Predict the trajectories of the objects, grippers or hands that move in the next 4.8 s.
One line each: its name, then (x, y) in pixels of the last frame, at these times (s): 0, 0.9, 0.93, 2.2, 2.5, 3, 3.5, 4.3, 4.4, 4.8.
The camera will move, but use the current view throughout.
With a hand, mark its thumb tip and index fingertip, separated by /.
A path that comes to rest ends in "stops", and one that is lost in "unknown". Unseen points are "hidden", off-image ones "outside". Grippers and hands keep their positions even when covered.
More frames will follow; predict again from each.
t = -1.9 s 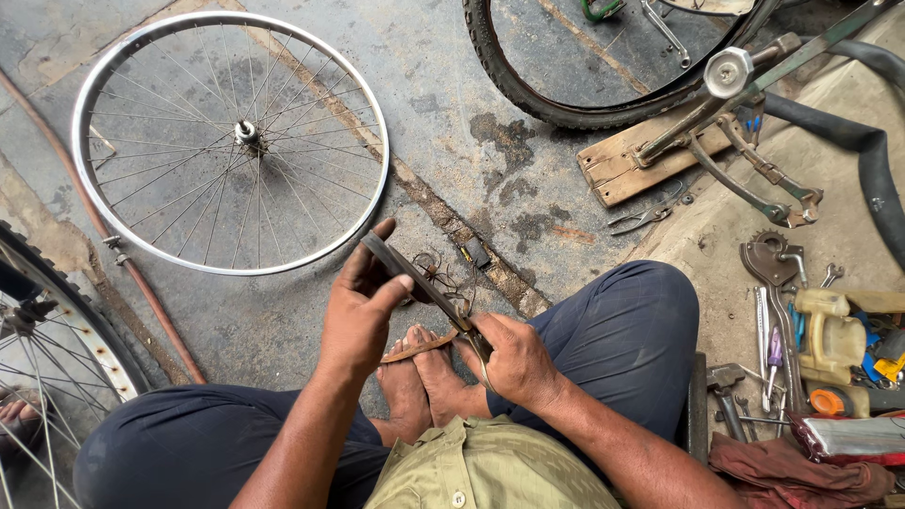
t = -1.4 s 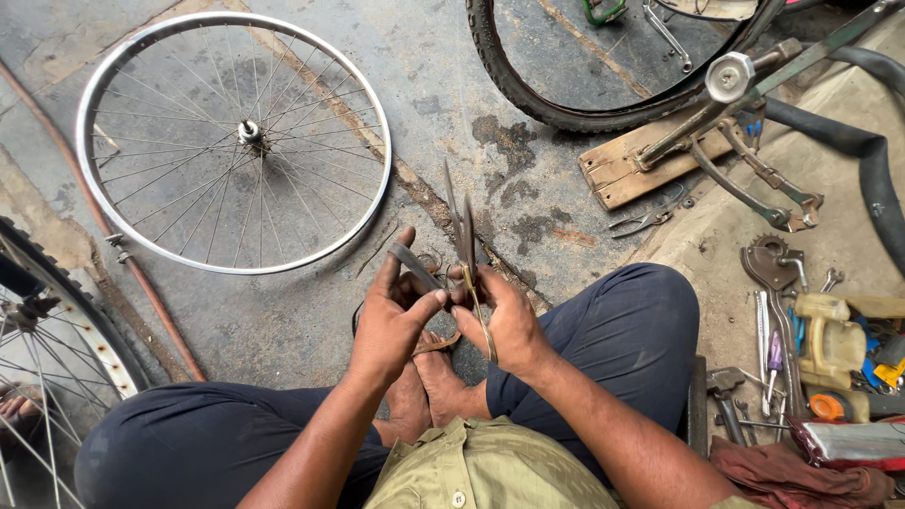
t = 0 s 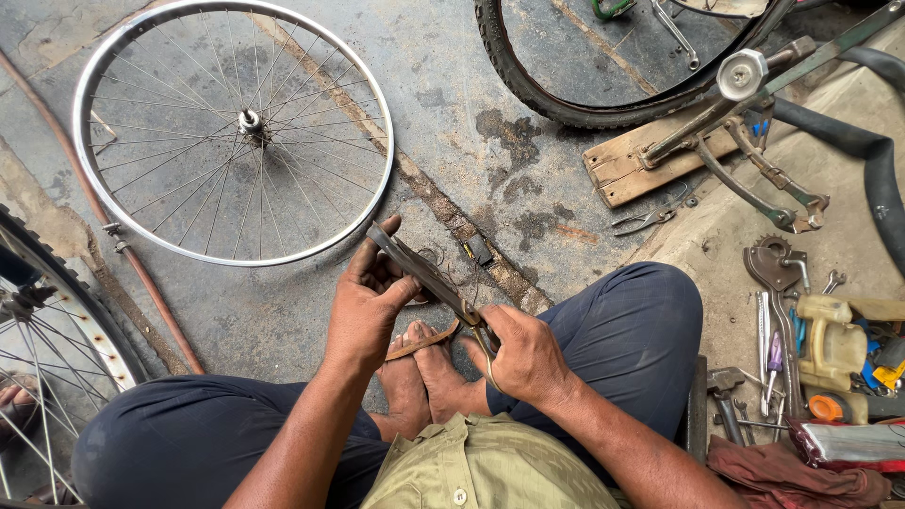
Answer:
large brass-handled scissors: (460, 307) (463, 311) (463, 311) (460, 303) (459, 302) (461, 305) (464, 311) (463, 314) (466, 312) (481, 299)
left hand: (419, 280)/(399, 220) (425, 288)/(401, 224) (423, 286)/(400, 223) (415, 272)/(389, 217) (418, 275)/(393, 218) (411, 270)/(397, 222) (423, 288)/(405, 229) (417, 283)/(403, 229) (403, 263)/(395, 220) (414, 269)/(393, 218)
right hand: (465, 348)/(476, 319) (467, 342)/(474, 324) (467, 342)/(475, 323) (463, 351)/(480, 308) (463, 351)/(477, 308) (468, 350)/(481, 316) (469, 342)/(476, 320) (467, 348)/(476, 322) (465, 346)/(477, 320) (464, 337)/(487, 298)

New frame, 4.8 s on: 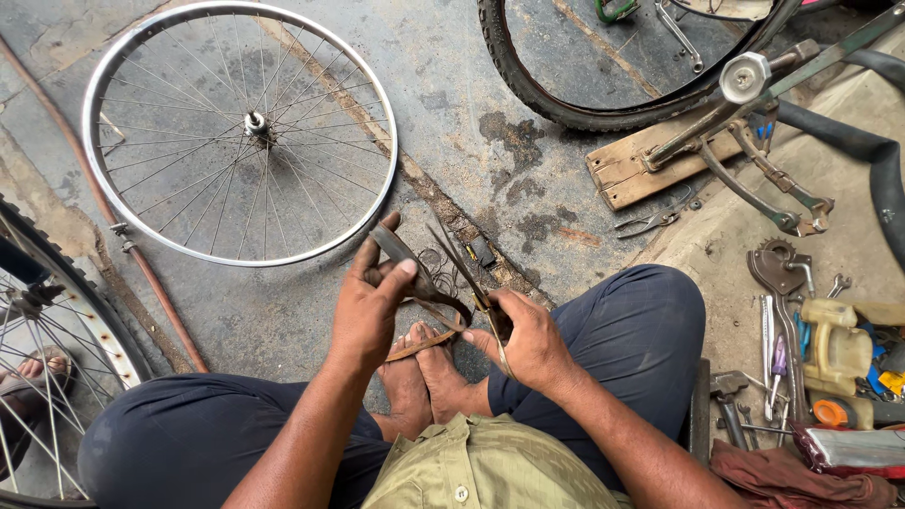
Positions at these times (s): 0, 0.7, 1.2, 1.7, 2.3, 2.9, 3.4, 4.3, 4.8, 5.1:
large brass-handled scissors: (481, 297) (467, 301) (457, 303) (459, 312) (459, 319) (458, 311) (499, 267) (472, 191) (481, 207) (457, 247)
narrow black rubber strip: (407, 262) (392, 252) (399, 248) (404, 255) (396, 253) (407, 259) (429, 289) (443, 267) (415, 265) (413, 265)
left hand: (414, 267)/(393, 217) (398, 263)/(387, 225) (416, 274)/(387, 215) (412, 278)/(396, 224) (416, 284)/(394, 219) (421, 292)/(406, 222) (433, 307)/(441, 296) (449, 296)/(446, 291) (406, 269)/(399, 225) (400, 267)/(391, 227)
right hand: (464, 335)/(487, 296) (466, 351)/(485, 304) (450, 351)/(470, 298) (462, 346)/(471, 321) (461, 349)/(468, 326) (455, 351)/(469, 320) (478, 301)/(492, 270) (450, 247)/(454, 223) (461, 260)/(462, 218) (444, 299)/(440, 257)

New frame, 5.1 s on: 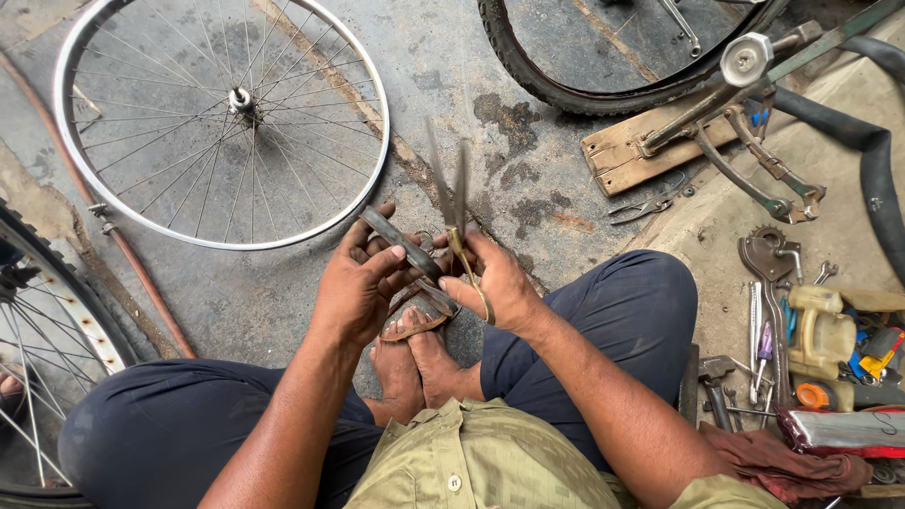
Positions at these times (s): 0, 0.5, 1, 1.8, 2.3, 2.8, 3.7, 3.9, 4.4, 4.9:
large brass-handled scissors: (455, 233) (437, 266) (479, 220) (454, 289) (455, 294) (457, 296) stops
narrow black rubber strip: (410, 250) (446, 290) (407, 255) (389, 237) (395, 241) stops
left hand: (397, 252)/(388, 212) (447, 307)/(459, 281) (406, 253)/(404, 223) (402, 249)/(375, 195) (409, 260)/(387, 204) (411, 263)/(397, 209) (424, 273)/(407, 211) (416, 267)/(405, 212) (423, 275)/(407, 211) (417, 274)/(406, 213)
right hand: (441, 285)/(438, 243) (494, 292)/(452, 258) (471, 258)/(486, 225) (455, 340)/(472, 290) (453, 343)/(470, 304) (459, 340)/(473, 307) (458, 340)/(472, 307) (463, 337)/(472, 315) (460, 338)/(473, 308) (459, 343)/(473, 306)

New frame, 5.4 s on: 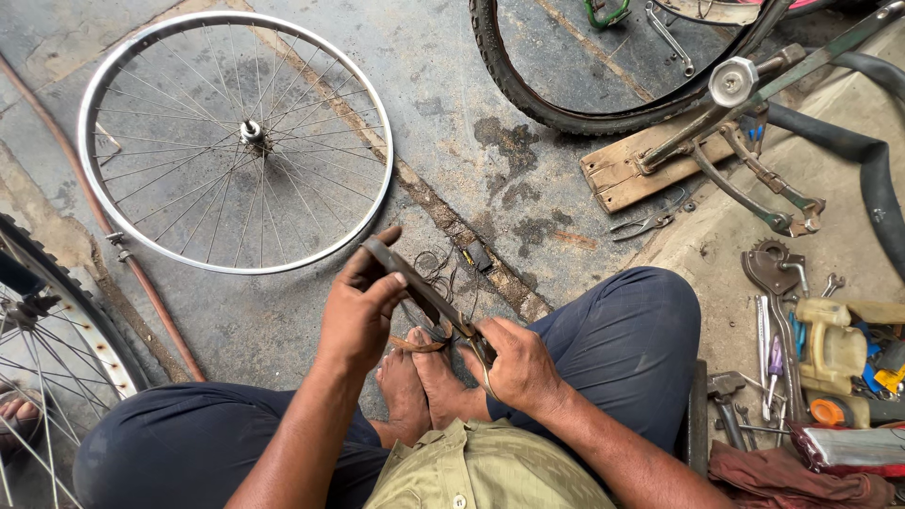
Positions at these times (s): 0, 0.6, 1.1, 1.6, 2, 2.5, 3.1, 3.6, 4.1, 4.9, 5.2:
narrow black rubber strip: (396, 264) (401, 265) (411, 278) (408, 280) (398, 274) (403, 273) (389, 261) (393, 262) (407, 269) (404, 272) (396, 269)
left hand: (407, 280)/(396, 230) (417, 289)/(403, 232) (428, 307)/(412, 241) (417, 303)/(408, 239) (408, 287)/(395, 237) (424, 299)/(411, 242) (408, 291)/(394, 235) (411, 288)/(399, 237) (418, 297)/(407, 237) (420, 298)/(405, 238) (417, 291)/(398, 236)

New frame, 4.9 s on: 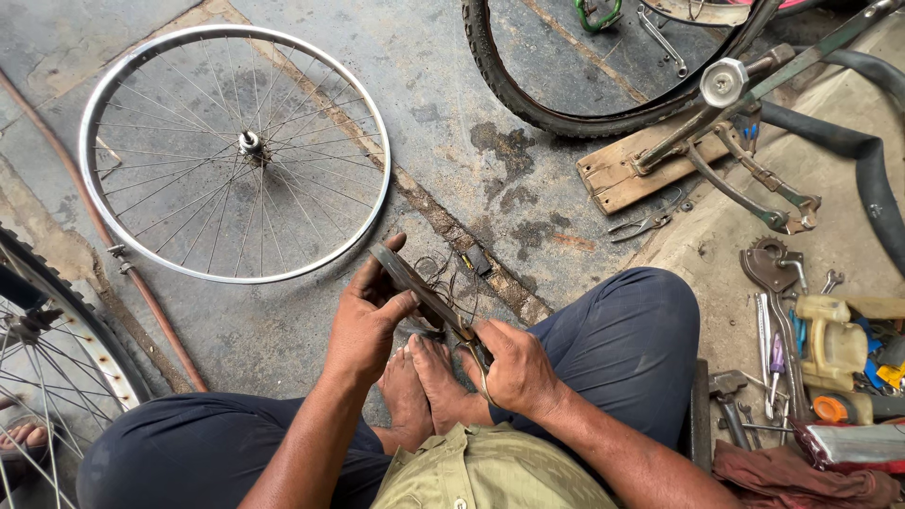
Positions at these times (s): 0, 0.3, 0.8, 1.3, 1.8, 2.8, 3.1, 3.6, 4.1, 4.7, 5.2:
large brass-handled scissors: (458, 325) (458, 325) (461, 328) (461, 324) (461, 328) (494, 280) (460, 297) (462, 288) (464, 309) (463, 316) (447, 310)
narrow black rubber strip: (402, 274) (394, 272) (397, 273) (402, 275) (392, 273) (429, 294) (432, 321) (433, 301) (412, 291) (394, 271) (382, 257)
left hand: (418, 300)/(402, 240) (415, 293)/(395, 238) (405, 292)/(389, 241) (419, 300)/(401, 241) (397, 280)/(390, 238) (433, 315)/(432, 282) (430, 335)/(443, 301) (373, 251)/(401, 299) (350, 254)/(374, 237) (390, 273)/(347, 215) (399, 279)/(352, 220)
right hand: (463, 358)/(471, 334) (457, 368)/(472, 327) (465, 358)/(475, 335) (463, 354)/(472, 333) (462, 359)/(471, 336) (479, 317)/(491, 287) (454, 329)/(453, 280) (453, 340)/(446, 298) (458, 360)/(452, 319) (461, 360)/(463, 316) (449, 358)/(462, 304)

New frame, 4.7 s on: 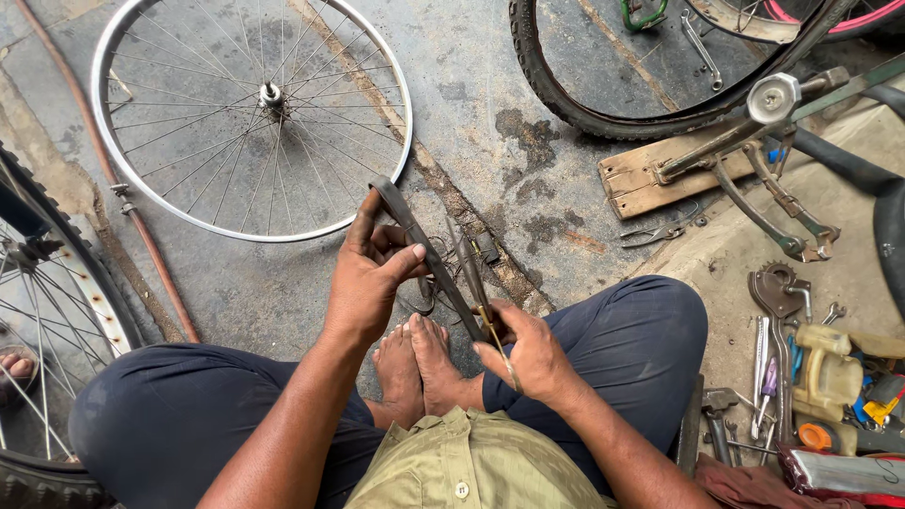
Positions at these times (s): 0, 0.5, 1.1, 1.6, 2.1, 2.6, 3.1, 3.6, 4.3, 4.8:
large brass-handled scissors: (482, 304) (470, 296) (473, 301) (496, 267) (489, 282) (494, 286) (473, 303) (475, 313) (475, 307) (489, 261)
narrow black rubber strip: (421, 250) (412, 235) (422, 239) (443, 262) (440, 251) (432, 253) (417, 237) (424, 244) (435, 252) (441, 252)
left hand: (420, 252)/(381, 188) (428, 259)/(386, 194) (432, 264)/(396, 200) (453, 287)/(435, 227) (429, 262)/(398, 203) (438, 265)/(408, 199) (425, 258)/(390, 199) (428, 266)/(400, 200) (441, 280)/(429, 211) (457, 285)/(435, 214)
right hand: (475, 348)/(482, 305) (466, 344)/(487, 292) (468, 339)/(483, 299) (475, 306)/(490, 259) (473, 333)/(472, 291) (476, 325)/(494, 276) (466, 354)/(488, 304) (461, 349)/(479, 307) (461, 346)/(481, 309) (469, 305)/(485, 258)

